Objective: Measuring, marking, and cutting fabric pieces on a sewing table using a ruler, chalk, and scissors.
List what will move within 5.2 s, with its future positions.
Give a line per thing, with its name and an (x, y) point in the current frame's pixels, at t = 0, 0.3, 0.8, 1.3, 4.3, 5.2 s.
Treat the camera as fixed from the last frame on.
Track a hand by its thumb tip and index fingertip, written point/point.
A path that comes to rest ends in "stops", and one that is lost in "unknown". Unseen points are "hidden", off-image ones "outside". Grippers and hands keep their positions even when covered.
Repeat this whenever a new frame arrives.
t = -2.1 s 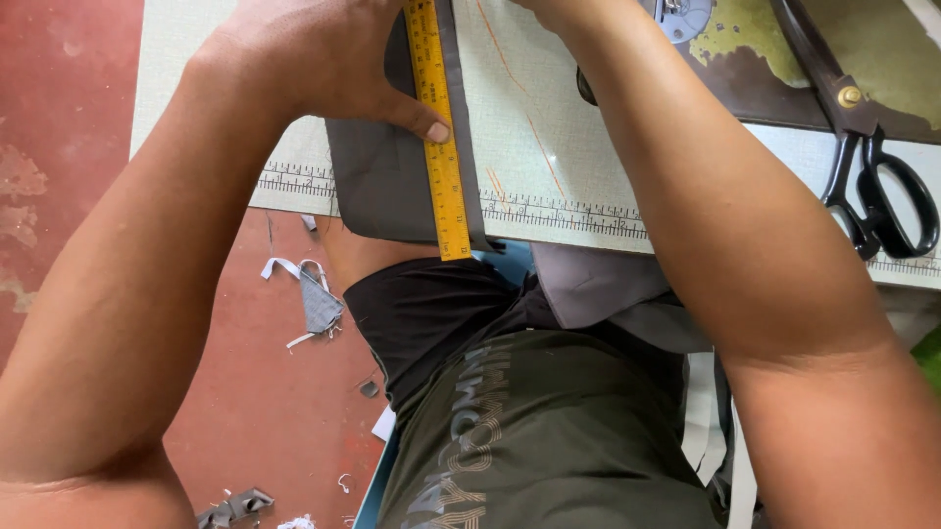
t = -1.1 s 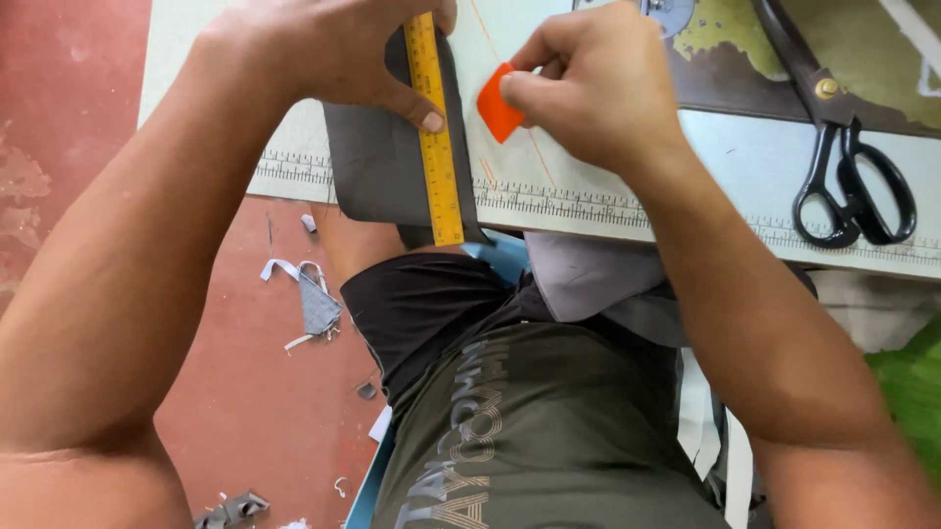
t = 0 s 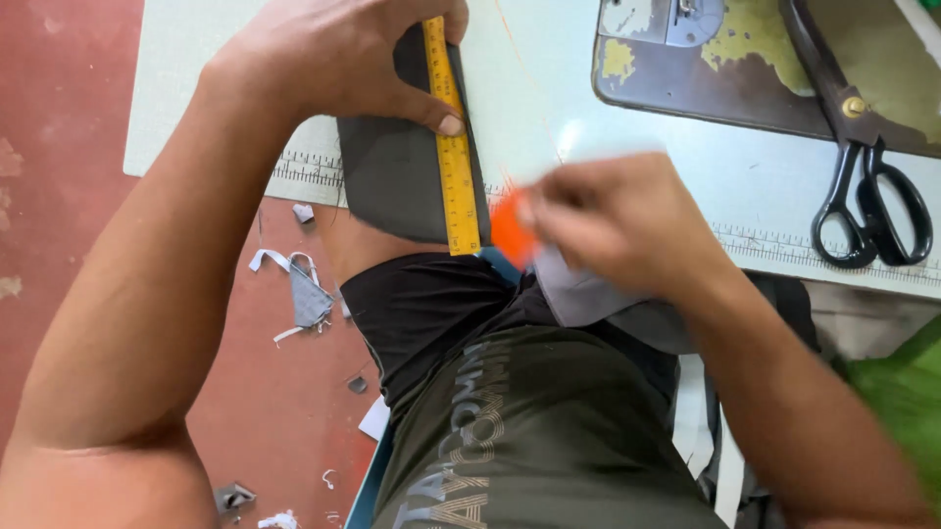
yellow ruler: (448, 118) (511, 113) (637, 104) (675, 137) (489, 168) (493, 168)
orange tailor's chalk: (513, 228) (546, 342) (644, 351) (697, 396) hidden (614, 259)
narrow grey fabric strip: (394, 147) (399, 127) (406, 99) hidden (512, 128) (513, 124)
right hand: (524, 204)/(543, 241) (562, 317)/(555, 315) (673, 341)/(659, 329) (729, 385)/(709, 370) (922, 335)/outside (555, 221)/(565, 221)

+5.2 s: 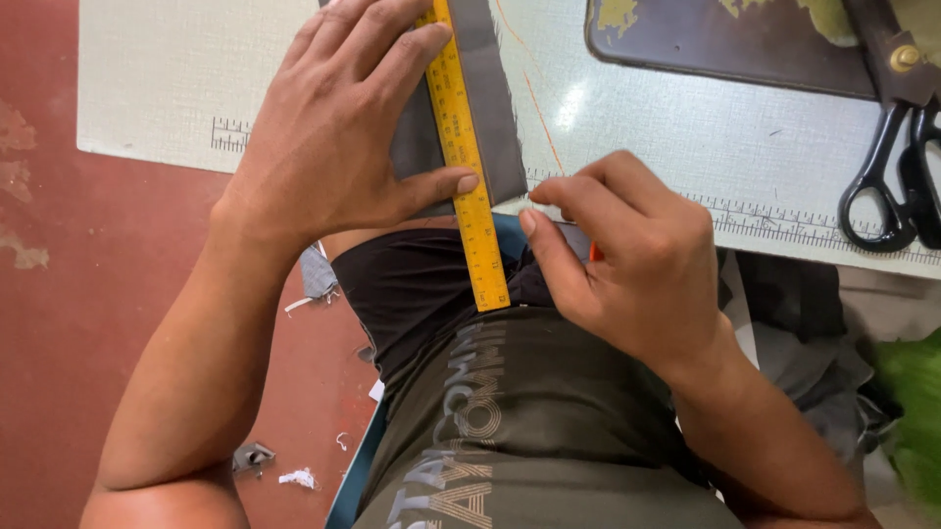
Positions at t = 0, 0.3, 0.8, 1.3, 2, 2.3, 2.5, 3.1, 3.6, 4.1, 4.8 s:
yellow ruler: (462, 147) (461, 150) (466, 154) (468, 155) (464, 145) (451, 126) (451, 133) (467, 159) (465, 154) (455, 148) (451, 137)
orange tailor's chalk: (594, 250) (584, 228) (584, 218) (591, 197) (585, 57) outside outside (496, 97) (522, 141) (485, 215) (464, 239)
narrow grey fabric strip: (482, 96) (484, 98) (489, 103) (490, 111) (487, 98) (471, 55) (473, 64) (429, 130) (429, 128) (421, 117) (472, 44)
left hand: (495, 178)/(444, 34) (494, 186)/(446, 30) (500, 187)/(440, 34) (488, 188)/(504, 33) (485, 192)/(457, 70) (484, 196)/(458, 67) (486, 195)/(453, 70) (472, 190)/(436, 78) (478, 188)/(439, 74) (469, 180)/(444, 70) (478, 182)/(503, 67)
right hand: (530, 206)/(540, 207) (526, 184)/(533, 187) (515, 178)/(533, 170) (522, 173)/(513, 162) (589, 79)/(547, 60) outside outside (521, 88)/(502, 83) (526, 125)/(504, 131) (501, 207)/(509, 116) (478, 230)/(482, 138)

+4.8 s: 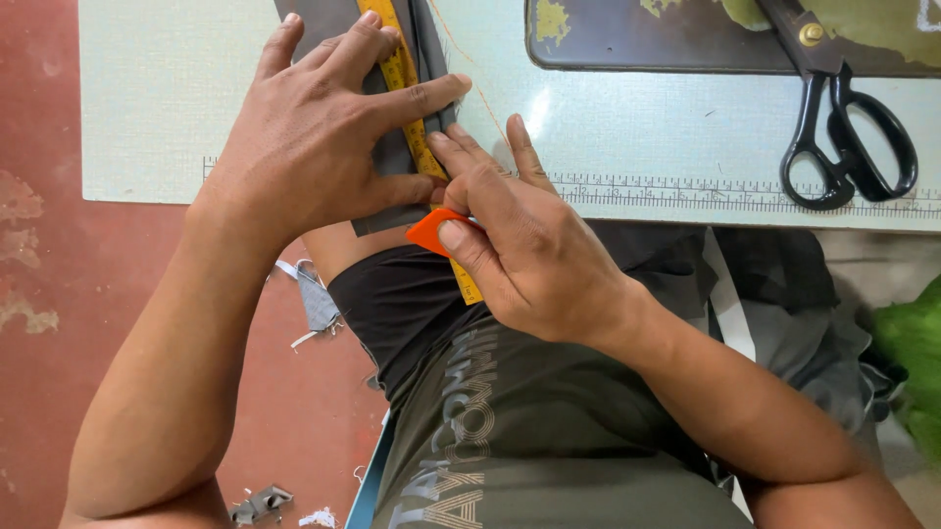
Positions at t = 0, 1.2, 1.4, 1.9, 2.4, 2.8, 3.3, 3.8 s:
yellow ruler: (421, 147) (422, 150) (421, 150) (432, 161) (419, 143) (413, 139) (380, 55) (373, 32)
orange tailor's chalk: (437, 232) (430, 8) (410, 3) (481, 160) (448, 48) outside outside outside
narrow grey fabric strip: (426, 62) (439, 93) (439, 93) (436, 91) (423, 68) (417, 53) (345, 34) (396, 16)
left hand: (450, 185)/(460, 80) (454, 198)/(415, 97) (456, 201)/(417, 95) (456, 201)/(407, 97) (453, 201)/(414, 92) (450, 201)/(413, 98) (401, 74)/outside outside
right hand: (449, 223)/(441, 139) outside/(459, 28) (459, 5)/(458, 29) (489, 144)/(476, 155) (466, 49)/(453, 14) outside outside outside

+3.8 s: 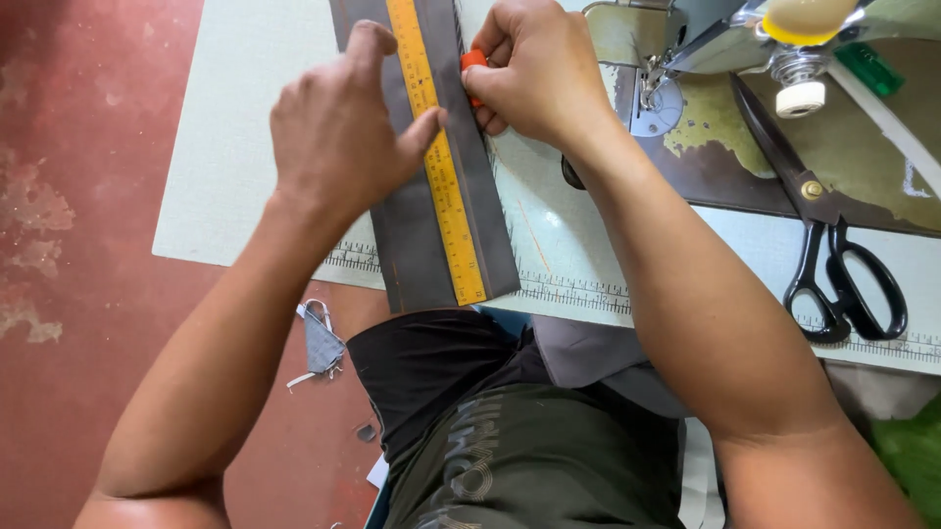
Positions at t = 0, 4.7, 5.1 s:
yellow ruler: (432, 140) (414, 44) (423, 47)
orange tailor's chalk: (473, 71) hidden outside
narrow grey fabric strip: (456, 132) (409, 126) (418, 126)
left hand: (444, 112)/(384, 57) (434, 93)/outside (440, 92)/(412, 3)

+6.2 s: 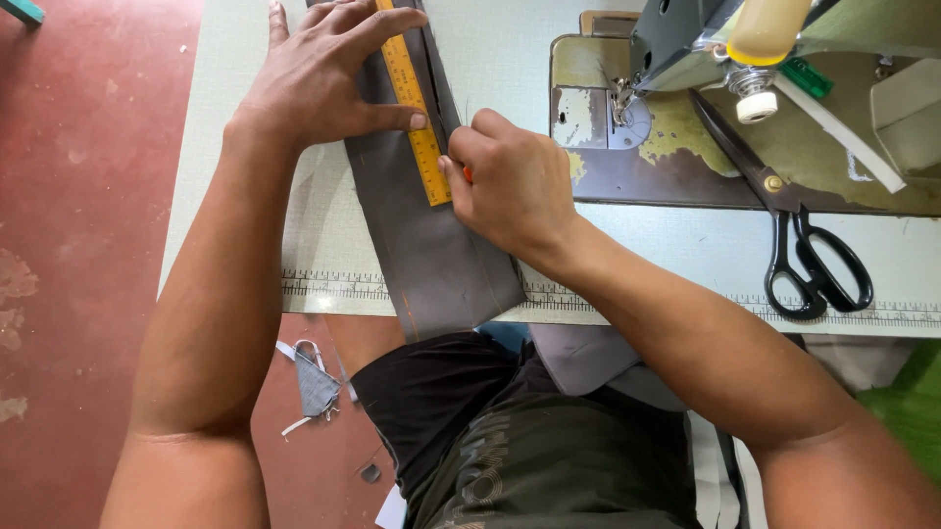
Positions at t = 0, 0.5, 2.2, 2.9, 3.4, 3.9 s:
yellow ruler: (409, 94) (399, 91) (388, 67) (754, 299) (935, 210) (920, 227)
orange tailor's chalk: (468, 173) (468, 153) hidden hidden outside outside
narrow grey fabric strip: (400, 165) (402, 166) (418, 136) (378, 189) (553, 359) (466, 372)
left hand: (426, 125)/(419, 18) (420, 125)/(403, 56) (357, 28)/(333, 3) (281, 67)/(252, 73) (380, 374)/(469, 320) (367, 425)/(329, 391)
right hand: (447, 160)/(470, 168) (435, 153)/(451, 143) (396, 153)/(404, 107) (920, 341)/(916, 334) outside (888, 339)/(891, 335)

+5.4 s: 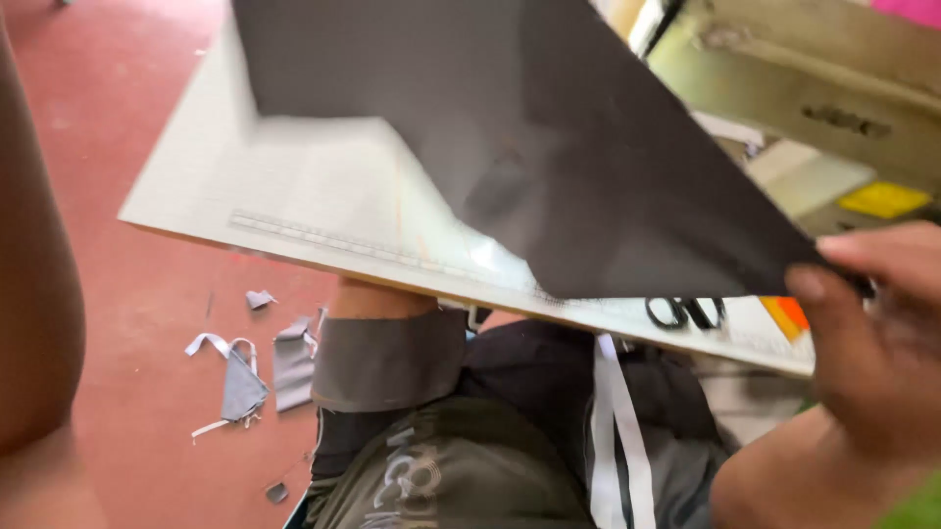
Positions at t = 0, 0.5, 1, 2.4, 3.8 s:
yellow ruler: (779, 316) (779, 316) (779, 316) hidden (337, 203)
large grey fabric panel: (544, 132) (443, 190) (351, 166) (429, 131) (432, 164)

